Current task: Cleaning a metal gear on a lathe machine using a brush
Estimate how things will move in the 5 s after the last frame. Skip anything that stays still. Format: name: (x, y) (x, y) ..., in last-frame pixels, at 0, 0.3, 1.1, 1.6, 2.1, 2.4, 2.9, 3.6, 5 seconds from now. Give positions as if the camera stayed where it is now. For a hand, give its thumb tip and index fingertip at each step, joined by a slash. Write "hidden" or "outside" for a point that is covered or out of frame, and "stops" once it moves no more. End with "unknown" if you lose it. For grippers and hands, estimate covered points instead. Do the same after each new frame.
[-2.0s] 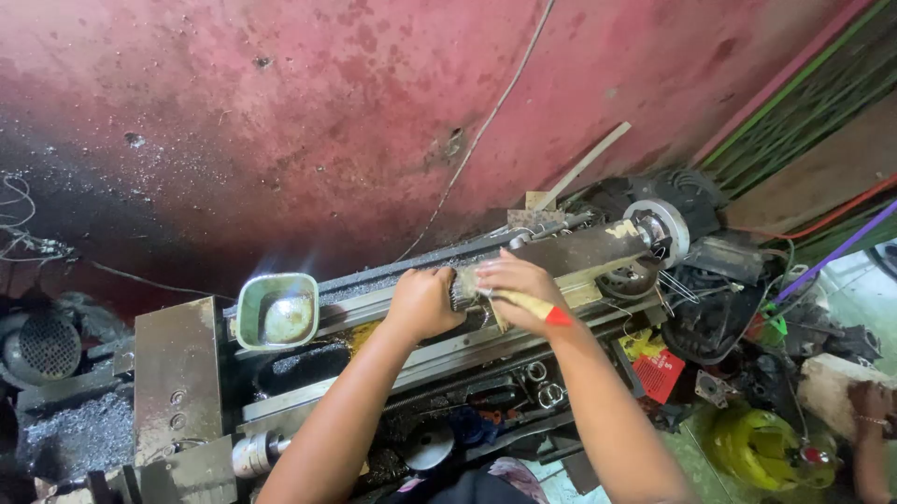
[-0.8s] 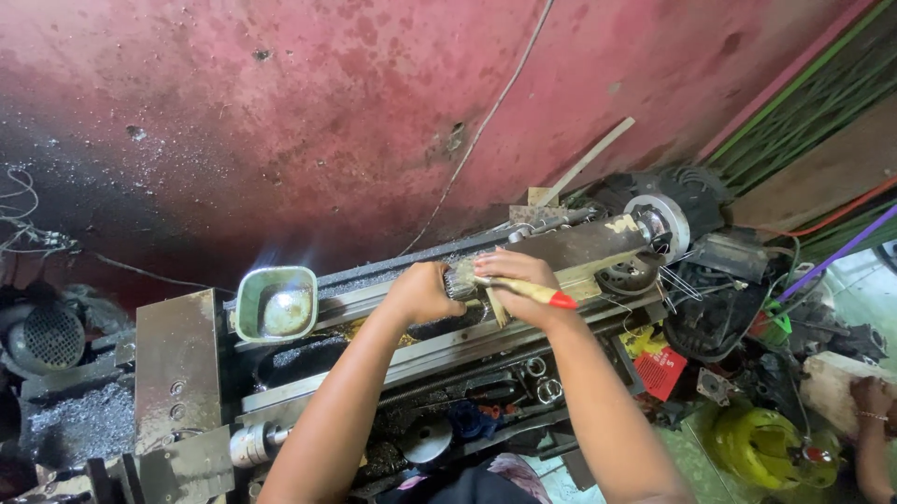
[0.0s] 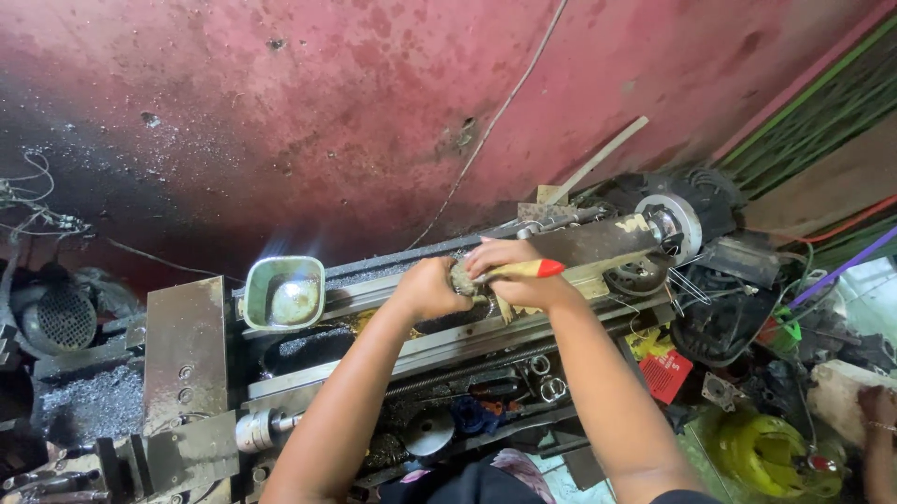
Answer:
wooden brush with red handle tip: (510, 272) (517, 275) (525, 290) (524, 265) (524, 277) (527, 276) (522, 278) (523, 290) (522, 289)
right hand: (486, 276)/(471, 280) (494, 276)/(484, 282) (500, 288)/(487, 288) (500, 275)/(491, 266) (502, 282)/(495, 272) (500, 280)/(497, 272) (494, 269)/(488, 262) (496, 284)/(484, 280) (502, 287)/(486, 281)

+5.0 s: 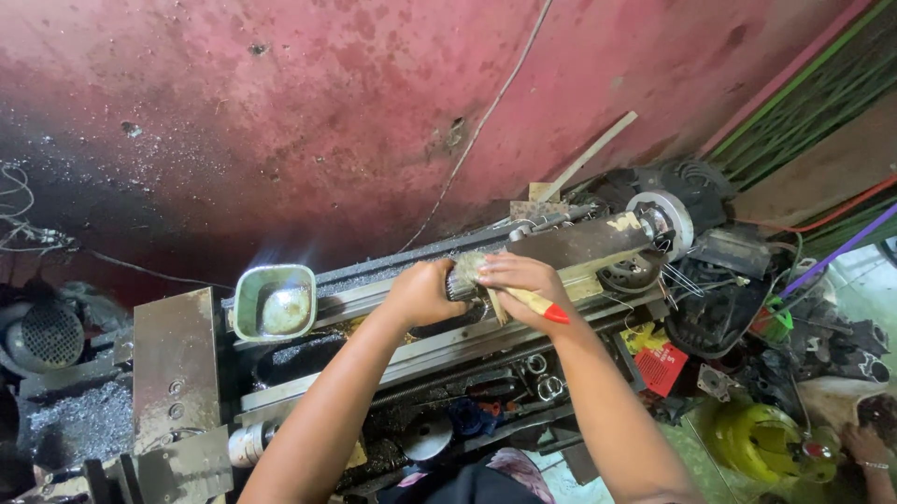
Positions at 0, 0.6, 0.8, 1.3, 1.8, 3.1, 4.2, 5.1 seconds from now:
wooden brush with red handle tip: (516, 291) (510, 298) (507, 290) (518, 283) (530, 273) (522, 270) (522, 284) (527, 270)
right hand: (495, 290)/(479, 284) (487, 294)/(477, 288) (484, 290)/(478, 270) (493, 282)/(488, 276) (511, 263)/(504, 261) (502, 259)/(500, 265) (498, 275)/(497, 277) (502, 259)/(503, 261)

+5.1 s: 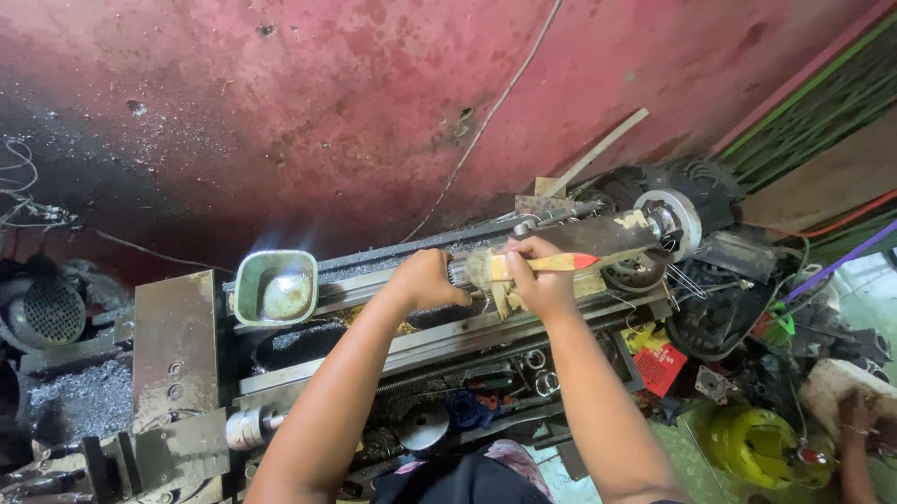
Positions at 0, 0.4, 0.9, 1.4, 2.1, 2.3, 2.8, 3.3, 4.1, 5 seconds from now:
left hand: (471, 303)/(450, 276) (470, 305)/(447, 281) (471, 302)/(457, 266) (459, 299)/(451, 267) (466, 305)/(454, 274) (466, 302)/(452, 273) (466, 301)/(453, 274) (467, 301)/(459, 258) (465, 306)/(452, 273) (466, 303)/(453, 276)
right hand: (505, 252)/(506, 254) (513, 251)/(510, 255) (506, 254)/(509, 261) (502, 269)/(504, 270) (485, 277)/(488, 271) (503, 263)/(504, 265) (508, 249)/(508, 253) (489, 273)/(492, 268) (487, 271)/(492, 265) (485, 267)/(491, 260)

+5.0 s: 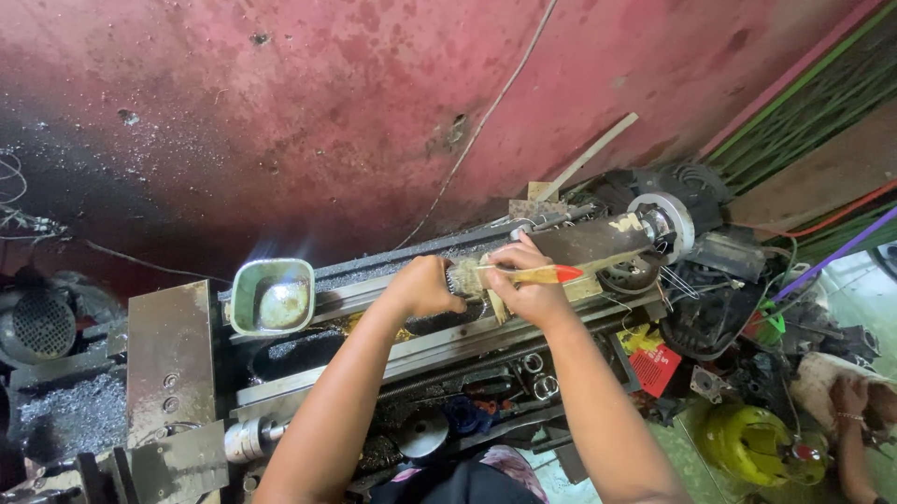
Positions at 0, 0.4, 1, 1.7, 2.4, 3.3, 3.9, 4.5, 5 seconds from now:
left hand: (466, 309)/(451, 282) (469, 312)/(452, 284) (466, 304)/(454, 260) (469, 307)/(448, 275) (475, 306)/(454, 279) (480, 299)/(460, 269) (466, 303)/(451, 268) (468, 310)/(449, 280) (471, 310)/(448, 287)
right hand: (484, 273)/(490, 266) (485, 273)/(490, 270) (492, 262)/(493, 262) (500, 270)/(496, 266) (489, 259)/(486, 258) (488, 254)/(488, 249) (498, 285)/(483, 281) (502, 280)/(484, 280) (504, 278)/(482, 276)

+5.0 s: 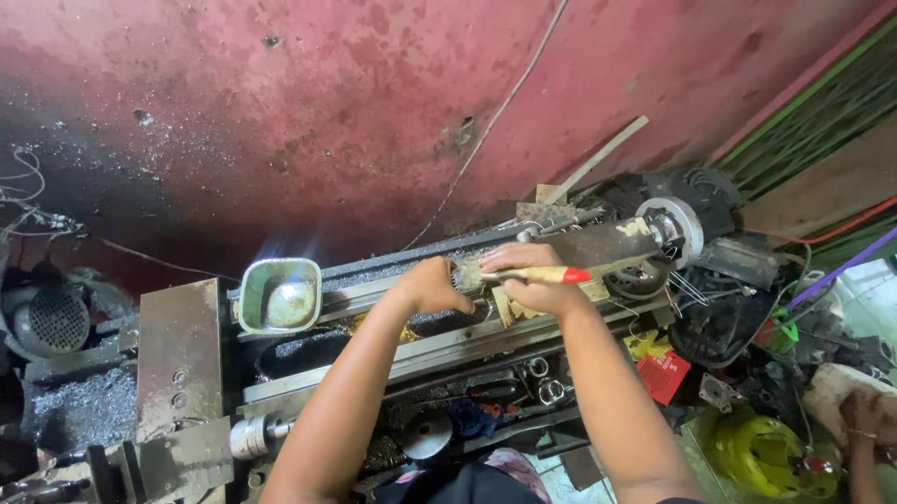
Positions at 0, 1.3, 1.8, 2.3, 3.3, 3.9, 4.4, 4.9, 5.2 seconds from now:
left hand: (475, 312)/(453, 289) (477, 309)/(461, 274) (479, 307)/(459, 276) (479, 306)/(462, 274) (478, 304)/(458, 273) (477, 306)/(469, 259) (470, 309)/(459, 271) (470, 313)/(455, 278) (475, 315)/(449, 291)
right hand: (509, 280)/(487, 278) (503, 279)/(487, 277) (496, 269)/(491, 264) (497, 266)/(495, 258) (482, 269)/(485, 263) (484, 271)/(485, 266) (484, 273)/(485, 269) (490, 266)/(489, 265) (487, 274)/(488, 269)

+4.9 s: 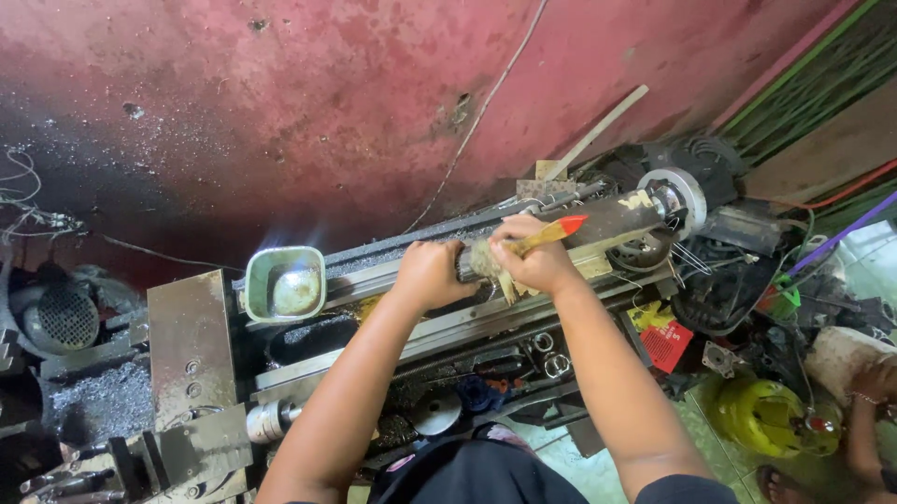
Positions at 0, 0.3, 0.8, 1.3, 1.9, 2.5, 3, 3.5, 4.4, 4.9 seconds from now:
wooden brush with red handle tip: (527, 242) (521, 245) (529, 237) (524, 240) (522, 247) (527, 244) (523, 250) (524, 263) stops
left hand: (476, 293)/(459, 259) (481, 294)/(454, 271) (480, 293)/(464, 284) (478, 292)/(458, 261) (484, 290)/(466, 262) (475, 289)/(464, 253) (474, 292)/(463, 254) (473, 291)/(463, 251) (474, 290)/(459, 259) (479, 294)/(456, 263)
right hand: (494, 245)/(493, 244) (491, 253)/(492, 248) (490, 240)/(488, 236) (486, 240)/(486, 233) (490, 256)/(494, 254) (488, 247)/(485, 247) (482, 260)/(483, 255) (480, 273)/(483, 266) (487, 268)/(492, 263) (484, 278)/(488, 266)

